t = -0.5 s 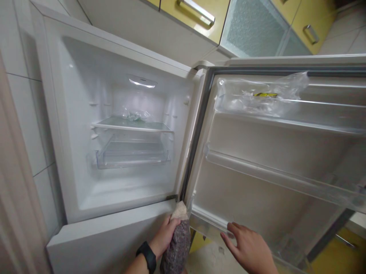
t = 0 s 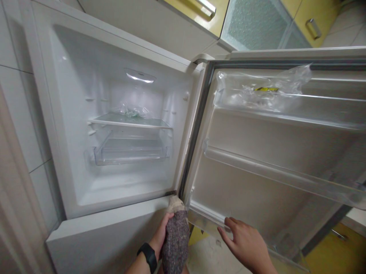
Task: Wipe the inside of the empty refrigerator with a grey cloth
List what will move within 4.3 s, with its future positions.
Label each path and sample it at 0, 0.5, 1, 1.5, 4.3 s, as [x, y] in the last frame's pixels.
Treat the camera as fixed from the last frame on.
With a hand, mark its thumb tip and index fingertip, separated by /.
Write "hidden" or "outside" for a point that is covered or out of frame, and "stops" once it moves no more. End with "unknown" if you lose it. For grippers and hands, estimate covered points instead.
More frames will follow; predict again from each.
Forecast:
grey and beige cloth: [176, 234] [185, 215] [195, 184] [236, 165] outside
refrigerator door with clear shelves: [274, 156] [274, 157] [276, 159] [277, 162] [252, 157]
left hand: [174, 213]/[181, 222] [186, 195]/[188, 193] [192, 169]/[194, 165] [231, 183]/[230, 170] [244, 258]/[236, 233]

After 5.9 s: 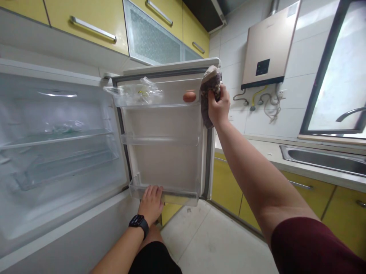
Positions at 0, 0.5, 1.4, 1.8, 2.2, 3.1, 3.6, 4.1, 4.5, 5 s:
grey and beige cloth: [209, 91] [208, 108] [209, 91] [211, 102] [204, 91] [201, 86] [220, 97] [205, 129] [205, 91] [197, 78]
right hand: [211, 92]/[213, 87] [212, 109]/[214, 105] [212, 92]/[214, 83] [211, 100]/[212, 94] [205, 98]/[206, 84] [202, 100]/[201, 88] [223, 92]/[225, 83] [204, 130]/[201, 120] [208, 86]/[209, 80] [194, 92]/[195, 82]

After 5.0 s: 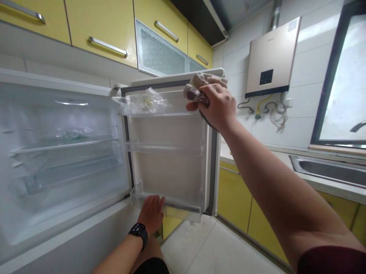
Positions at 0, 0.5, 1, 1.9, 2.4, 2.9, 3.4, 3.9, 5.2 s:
grey and beige cloth: [201, 89] [204, 88] [205, 127] [212, 137] [212, 127] [212, 137] [212, 156] [213, 133] [212, 141]
left hand: [159, 211]/[164, 199] [164, 207]/[167, 197] [168, 204]/[167, 197] [168, 201]/[167, 200] [167, 202]/[167, 200] stops
right hand: [198, 102]/[199, 93] [202, 100]/[202, 92] [206, 131]/[201, 115] [209, 138]/[205, 131] [210, 124]/[209, 118] [212, 135]/[212, 127] [212, 152]/[211, 144] [215, 131]/[212, 122] [212, 135]/[209, 124]

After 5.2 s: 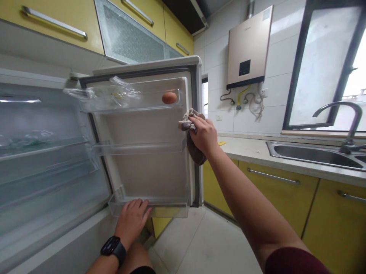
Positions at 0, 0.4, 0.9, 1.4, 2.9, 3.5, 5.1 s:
grey and beige cloth: [193, 135] [194, 184] [195, 169] [195, 178] [168, 208] [142, 209] [63, 101]
refrigerator door with clear shelves: [145, 139] [145, 139] [142, 139] [140, 140] [152, 135] [155, 137] [166, 140]
left hand: [148, 208]/[149, 205] [148, 207]/[148, 206] [149, 206]/[148, 205] [150, 205]/[149, 204] [149, 202]/[155, 192] [121, 206]/[131, 194] [67, 96]/[66, 92]
right hand: [192, 128]/[188, 116] [194, 176]/[190, 166] [195, 165]/[190, 154] [196, 172]/[190, 161] [168, 208]/[166, 198] [147, 210]/[143, 202] [126, 207]/[119, 195]

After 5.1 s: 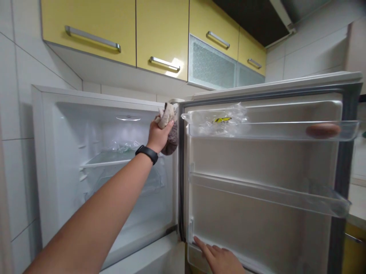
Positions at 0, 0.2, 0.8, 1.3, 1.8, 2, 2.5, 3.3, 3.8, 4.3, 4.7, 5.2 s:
grey and beige cloth: [169, 127] [179, 130] [178, 170] [179, 161] [180, 201] [180, 186] [180, 218] [176, 265] [182, 272] [179, 260] [177, 250] [180, 213]
refrigerator door with clear shelves: [260, 181] [263, 185] [257, 180] [255, 180] [253, 179] [252, 178] [250, 177] [253, 179] stops
left hand: [175, 123]/[172, 118] [183, 126]/[180, 123] [185, 162]/[183, 157] [185, 156]/[182, 153] [186, 192]/[185, 185] [184, 179]/[184, 174] [185, 208]/[183, 200] [184, 239]/[184, 226] [178, 246]/[190, 250] unknown

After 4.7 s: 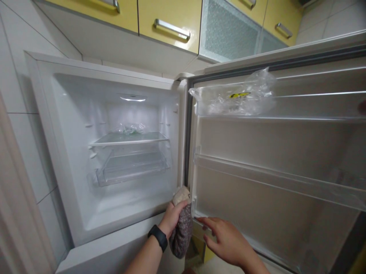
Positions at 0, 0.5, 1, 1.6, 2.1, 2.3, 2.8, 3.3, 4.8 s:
grey and beige cloth: [181, 221] [185, 191] [184, 197] [183, 198] [184, 195] [184, 199] [191, 174] [193, 169] [194, 191]
left hand: [187, 200]/[188, 193] [188, 184]/[186, 177] [188, 187]/[187, 180] [189, 188]/[189, 182] [189, 186]/[189, 178] [188, 191]/[189, 185] [194, 180]/[196, 171] [202, 181]/[199, 169] [196, 201]/[196, 190]

